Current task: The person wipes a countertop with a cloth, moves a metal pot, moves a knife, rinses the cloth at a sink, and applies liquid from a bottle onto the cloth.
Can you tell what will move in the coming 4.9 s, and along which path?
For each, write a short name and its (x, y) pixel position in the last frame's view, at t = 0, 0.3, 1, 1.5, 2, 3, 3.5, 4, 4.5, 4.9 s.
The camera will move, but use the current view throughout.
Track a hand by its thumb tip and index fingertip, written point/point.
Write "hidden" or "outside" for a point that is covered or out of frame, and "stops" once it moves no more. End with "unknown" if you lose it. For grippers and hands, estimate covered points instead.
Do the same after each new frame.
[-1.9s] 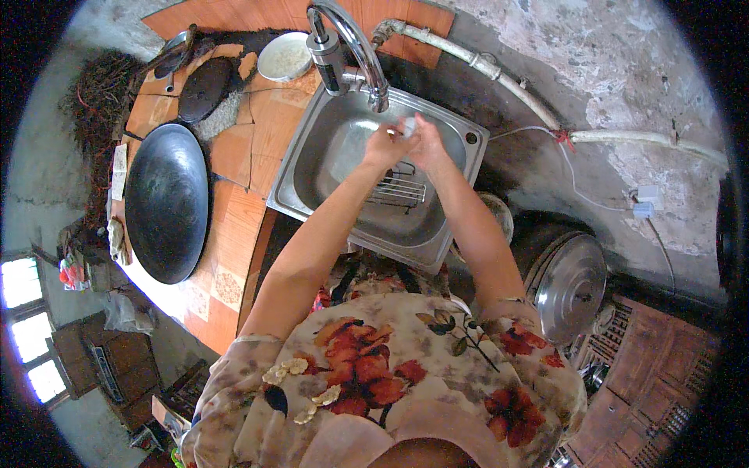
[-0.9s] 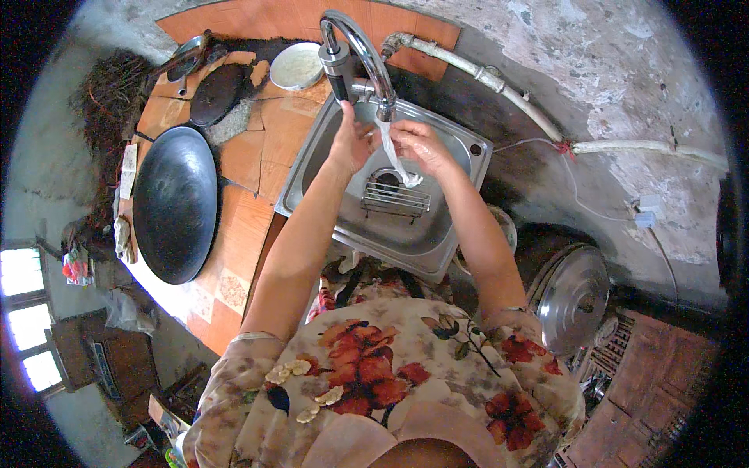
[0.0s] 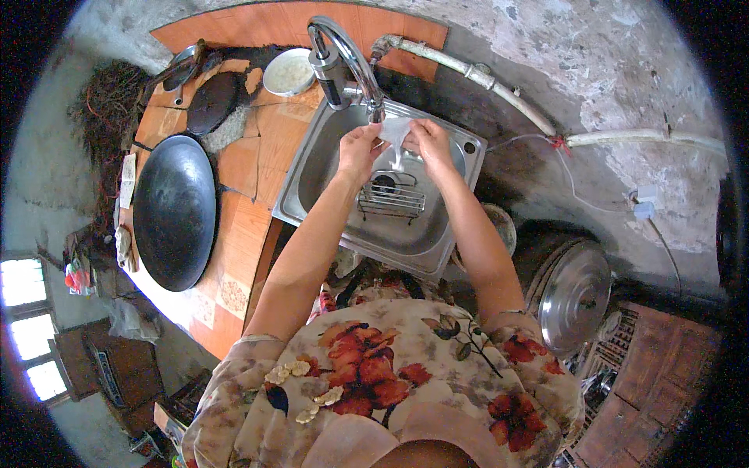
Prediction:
white cloth: (396, 136) (400, 145) (414, 146) (422, 151) (253, 276) (227, 434) (247, 428) (251, 415) (224, 419) (201, 416)
yellow dish soap bottle: hidden hidden hidden hidden hidden (252, 307) (252, 307) (252, 304) (199, 363) (156, 380)
left hand: (374, 123)/(380, 127) (376, 125)/(376, 135) (385, 125)/(385, 135) (398, 146)/(396, 148) (247, 279)/(239, 270) (224, 440)/(218, 428) (243, 433)/(241, 425) (247, 420)/(246, 411) (221, 424)/(219, 414) (197, 421)/(194, 410)
right hand: (410, 122)/(406, 124) (427, 120)/(431, 118) (446, 131)/(441, 127) (454, 140)/(449, 132) (294, 287)/(281, 283) (242, 368)/(244, 368) (261, 321)/(263, 314) (260, 309)/(260, 304) (206, 358)/(203, 352) (158, 379)/(154, 367)

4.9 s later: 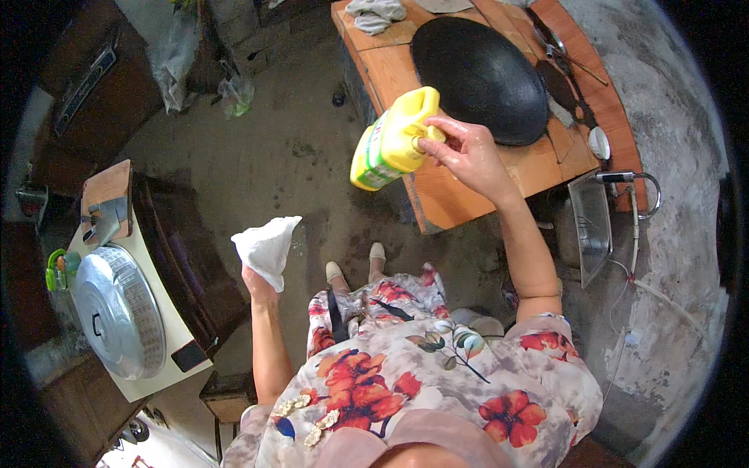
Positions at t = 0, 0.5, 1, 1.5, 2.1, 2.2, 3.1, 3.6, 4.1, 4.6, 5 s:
white cloth: (267, 248) (364, 175) (420, 149) (420, 151) (420, 149) (418, 150) (419, 158) (394, 172) (316, 169) (179, 116) (121, 90)
yellow dish soap bottle: (394, 142) (457, 148) (453, 141) (455, 140) (455, 141) (453, 140) (450, 140) (445, 146) (445, 146) (445, 146) hidden
left hand: (245, 250)/(259, 230) (342, 167)/(356, 150) (404, 140)/(423, 125) (404, 143)/(420, 131) (406, 142)/(424, 128) (404, 143)/(423, 129) (418, 149)/(424, 142) (374, 160)/(398, 144) (286, 173)/(313, 161) (174, 122)/(183, 109) (124, 96)/(128, 87)
right hand: (423, 149)/(423, 130) (451, 162)/(451, 146) (450, 155)/(451, 149) (450, 153)/(455, 154) (451, 152)/(452, 154) (450, 152)/(450, 156) (450, 152)/(452, 157) (467, 189)/(463, 184) (332, 137)/(314, 142) (177, 123)/(176, 111) (118, 88)/(118, 89)

